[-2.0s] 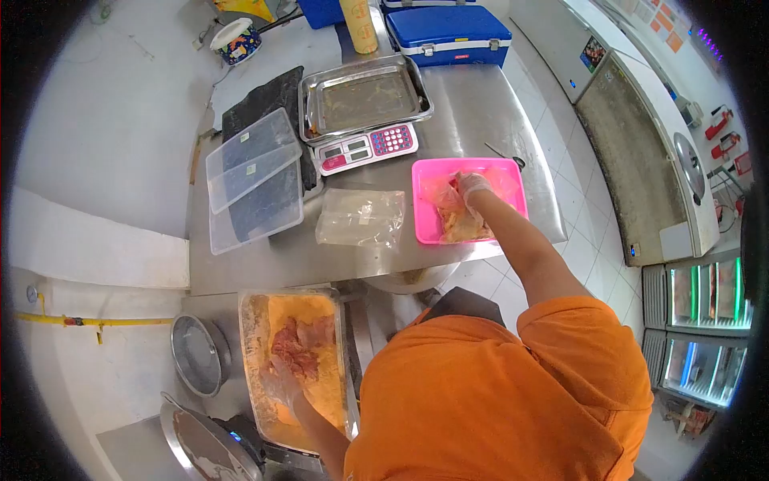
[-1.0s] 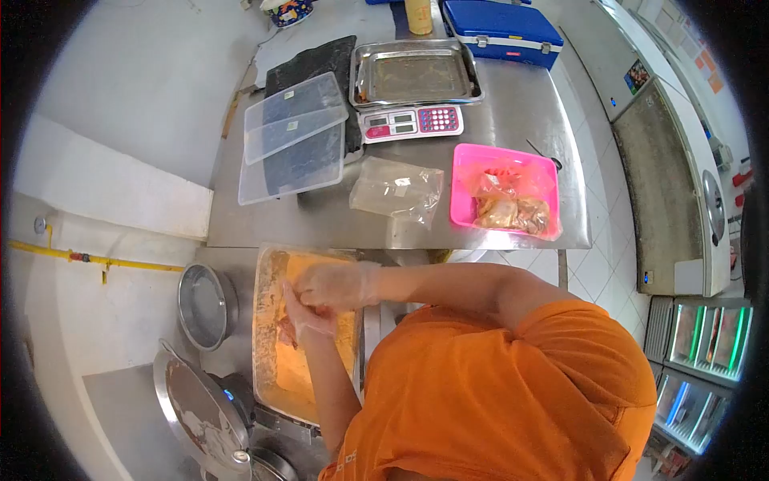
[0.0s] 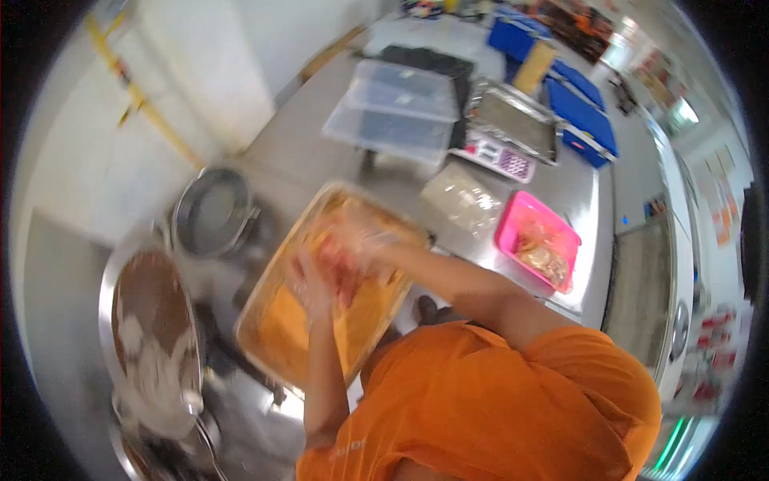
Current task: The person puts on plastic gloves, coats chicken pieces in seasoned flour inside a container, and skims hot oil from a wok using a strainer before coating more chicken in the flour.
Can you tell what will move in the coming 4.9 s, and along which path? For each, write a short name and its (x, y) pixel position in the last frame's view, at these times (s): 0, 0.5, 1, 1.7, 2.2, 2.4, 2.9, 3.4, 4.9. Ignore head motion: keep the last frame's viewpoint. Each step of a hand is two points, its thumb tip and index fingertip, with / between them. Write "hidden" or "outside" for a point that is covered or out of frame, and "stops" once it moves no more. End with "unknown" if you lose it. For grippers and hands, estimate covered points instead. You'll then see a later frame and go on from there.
raw chicken piece: (340, 244) (339, 272) (339, 272) hidden hidden hidden hidden hidden hidden
small mesh skimmer with flat handle: hidden (184, 436) (184, 436) (184, 436) (184, 436) (183, 438) (151, 461) (119, 453) outside
left hand: (303, 252)/(303, 252) (268, 318)/(282, 288) (274, 400)/(279, 378) outside outside outside outside outside outside
right hand: (323, 231)/(326, 237) (337, 239)/(333, 253) (377, 278)/(339, 283) (215, 456)/(216, 436) (214, 477)/(214, 465) (213, 473)/(213, 461) outside outside outside

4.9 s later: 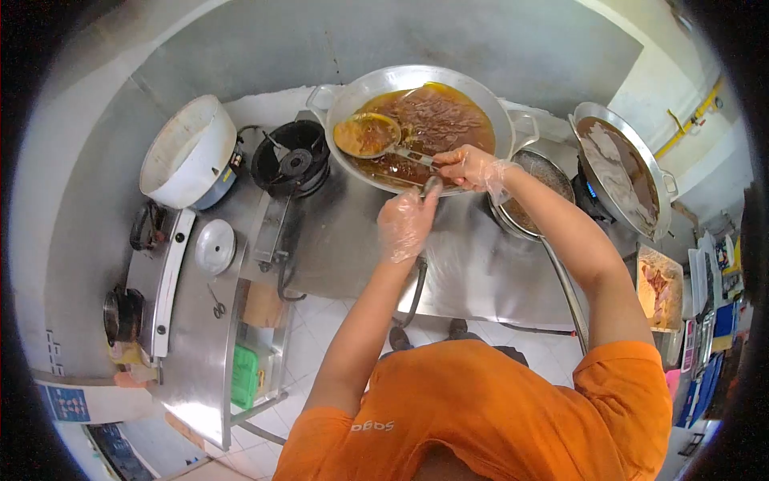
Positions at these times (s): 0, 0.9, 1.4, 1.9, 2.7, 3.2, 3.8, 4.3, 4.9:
small mesh skimmer with flat handle: (368, 136) (576, 138) (541, 195) (558, 92) (457, 130) (376, 143) (568, 131) (560, 186) (480, 104)
left hand: (437, 191)/(419, 209) (390, 241)/(402, 253) (386, 246)/(399, 255) (371, 255)/(382, 263) (319, 294)/(332, 295) (331, 282)/(342, 286) (354, 274)/(362, 280) (366, 265)/(373, 271) (369, 272)/(376, 278)
right hand: (443, 174)/(432, 164) (624, 238)/(625, 218) (589, 276)/(588, 249) (616, 199)/(612, 172) (450, 179)/(442, 179) (459, 184)/(448, 169) (601, 254)/(604, 223) (595, 282)/(595, 251) (535, 172)/(533, 155)

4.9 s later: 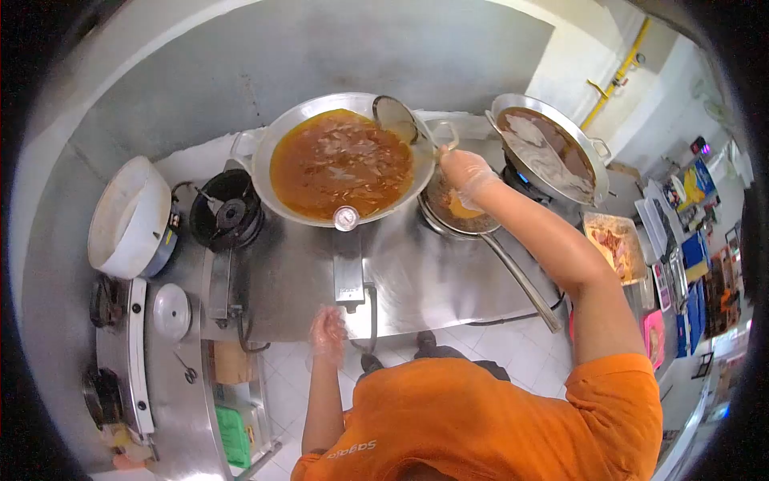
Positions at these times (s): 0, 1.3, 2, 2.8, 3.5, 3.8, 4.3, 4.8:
small mesh skimmer with flat handle: (396, 121) (364, 146) (485, 180) (444, 104) (337, 145) (288, 163) (399, 133) (483, 177)
left hand: (321, 309)/(329, 313) (316, 297)/(325, 299) (336, 276)/(347, 279) (327, 289)/(338, 292) (292, 350)/(300, 349) (288, 342)/(299, 341) (315, 305)/(326, 308) (345, 283)/(354, 287)
right hand: (459, 176)/(454, 159) (465, 193)/(453, 174) (547, 251)/(539, 222) (507, 177)/(507, 160) (370, 189)/(363, 188) (370, 192)/(354, 181) (504, 182)/(487, 160) (553, 245)/(544, 217)

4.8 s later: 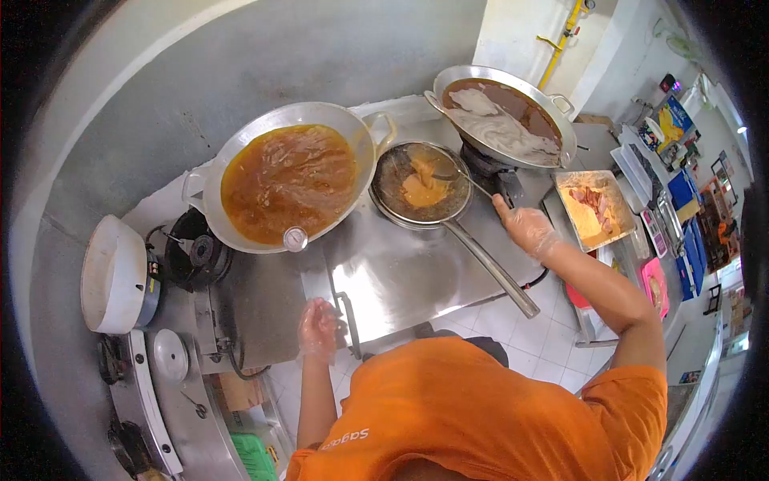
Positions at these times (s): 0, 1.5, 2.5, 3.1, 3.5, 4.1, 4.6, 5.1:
small mesh skimmer with flat handle: (430, 164) (287, 191) (423, 96) (433, 182) (433, 182) (433, 182) hidden hidden
left hand: (308, 302)/(318, 303) (284, 373)/(290, 369) (295, 326)/(305, 325) (405, 285)/(430, 280) (582, 236)/(595, 236) (598, 213)/(595, 213) (607, 214)/(600, 213) (608, 201)/(600, 199)
right hand: (517, 222)/(502, 194) (324, 226)/(312, 222) (492, 189)/(485, 162) (482, 236)/(481, 218) (600, 220)/(564, 218) (615, 206)/(619, 196) (621, 212)/(626, 200) (614, 162)/(613, 149)

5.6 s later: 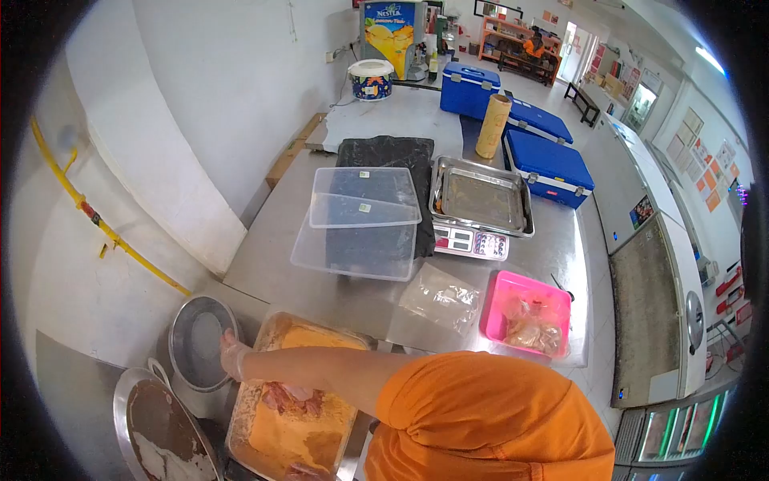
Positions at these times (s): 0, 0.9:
left hand: (305, 466)/(292, 465) (320, 457)/(305, 447)
right hand: (240, 372)/(232, 358) (238, 388)/(240, 380)

